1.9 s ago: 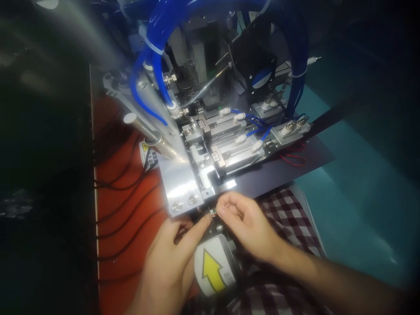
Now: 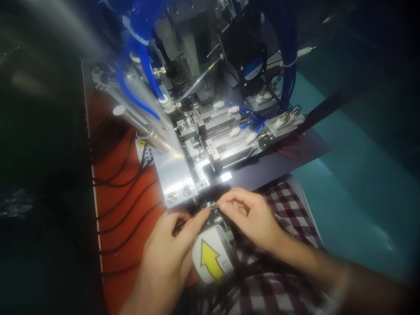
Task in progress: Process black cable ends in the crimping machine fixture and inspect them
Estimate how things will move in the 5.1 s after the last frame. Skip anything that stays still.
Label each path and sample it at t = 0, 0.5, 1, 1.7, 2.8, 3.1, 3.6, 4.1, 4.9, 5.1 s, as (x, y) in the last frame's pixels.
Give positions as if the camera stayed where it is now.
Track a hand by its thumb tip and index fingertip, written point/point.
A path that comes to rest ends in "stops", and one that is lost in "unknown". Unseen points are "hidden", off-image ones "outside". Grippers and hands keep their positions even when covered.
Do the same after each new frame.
left hand: (190, 230)/(208, 212) (189, 229)/(203, 207) (186, 230)/(201, 212) (187, 231)/(203, 211) (186, 234)/(201, 217) (185, 233)/(200, 216) stops
right hand: (221, 206)/(219, 209) (215, 210)/(212, 214) (229, 205)/(221, 206) (223, 221)/(204, 212) (214, 206)/(217, 210) (215, 206)/(218, 209) (215, 205)/(217, 210) (211, 208)/(217, 211) (210, 212)/(214, 210) (208, 209)/(215, 209)

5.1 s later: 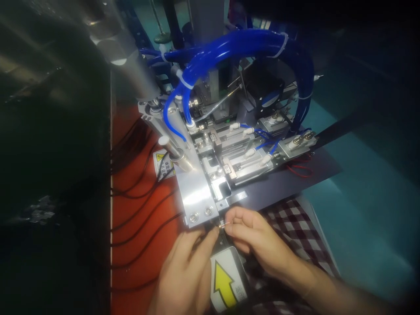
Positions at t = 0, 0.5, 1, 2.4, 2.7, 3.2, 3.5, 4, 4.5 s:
black cable with stripped end: (148, 282) (148, 283) (149, 285) (148, 287) (147, 290) (148, 293) (148, 293) (146, 296) (149, 292)
left hand: (199, 250)/(216, 231) (198, 249)/(217, 232) (199, 252)/(216, 233) (202, 250)/(216, 234) (204, 251)/(218, 234) (205, 252)/(217, 235) (204, 252)/(219, 237) (203, 251)/(217, 240) (203, 250)/(217, 240)
right hand: (224, 228)/(230, 228) (223, 227)/(229, 231) (223, 227)/(230, 231) (230, 222)/(230, 224) (230, 225)/(228, 231) (224, 218)/(226, 227) (235, 222)/(235, 225) (227, 234)/(223, 234) (233, 222)/(231, 226)

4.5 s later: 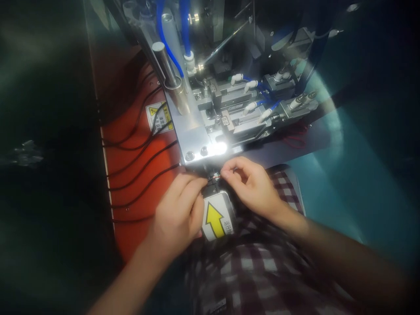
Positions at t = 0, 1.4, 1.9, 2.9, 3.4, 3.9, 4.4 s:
right hand: (225, 173)/(223, 176) (224, 172)/(222, 177) (224, 171)/(223, 175) (220, 173)/(221, 179) (227, 167)/(229, 177) (219, 172)/(217, 177) (217, 173)/(229, 183)

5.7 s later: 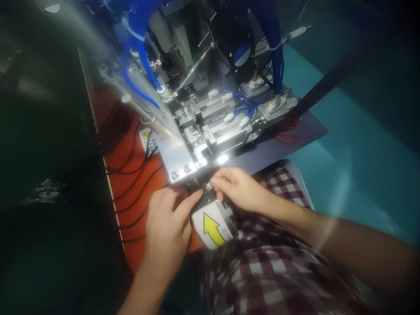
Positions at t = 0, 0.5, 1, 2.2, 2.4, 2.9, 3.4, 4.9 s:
black cable with stripped end: (139, 238) (141, 237) (140, 238) (138, 217) (138, 236) (140, 235) (142, 232) (144, 229)
left hand: (184, 204)/(198, 193) (186, 203)/(202, 191) (188, 203)/(203, 190) (189, 202)/(205, 188) stops
right hand: (211, 181)/(214, 191) (214, 172)/(217, 190) (211, 183)/(215, 188) (212, 182)/(215, 192) (212, 184)/(214, 189) (214, 181)/(216, 190) (212, 186)/(213, 189) (212, 186)/(216, 190)

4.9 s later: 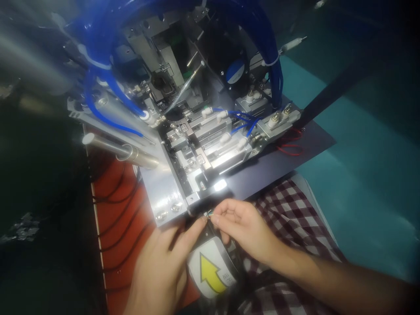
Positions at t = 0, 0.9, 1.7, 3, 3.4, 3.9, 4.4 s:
black cable with stripped end: (123, 290) (122, 290) (122, 291) (146, 264) (141, 265) (140, 264) (132, 236)
left hand: (178, 244)/(201, 218) (176, 244)/(200, 219) (180, 241)/(202, 216) (127, 294)/(135, 283) (112, 300)/(128, 282) (106, 311)/(126, 289) (103, 267)/(121, 252)
right hand: (210, 219)/(215, 223) (208, 208)/(214, 217) (210, 215)/(213, 221) (211, 217)/(217, 228) (209, 217)/(216, 226) (262, 260)/(273, 263) (261, 277)/(274, 278)

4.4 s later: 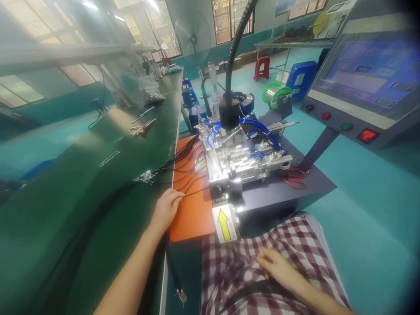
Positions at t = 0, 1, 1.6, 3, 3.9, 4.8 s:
black cable with stripped end: hidden hidden (173, 237) (196, 213) (197, 206) (197, 206)
left hand: (180, 197)/(185, 197) (186, 197)/(187, 190) (190, 240)/(199, 243) (218, 209)/(218, 214) (216, 202)/(215, 205) (217, 207)/(213, 210)
right hand: (254, 257)/(264, 265) (254, 265)/(263, 273) (252, 264)/(261, 274) (226, 203)/(226, 203) (217, 204)/(221, 210) (215, 203)/(216, 205)

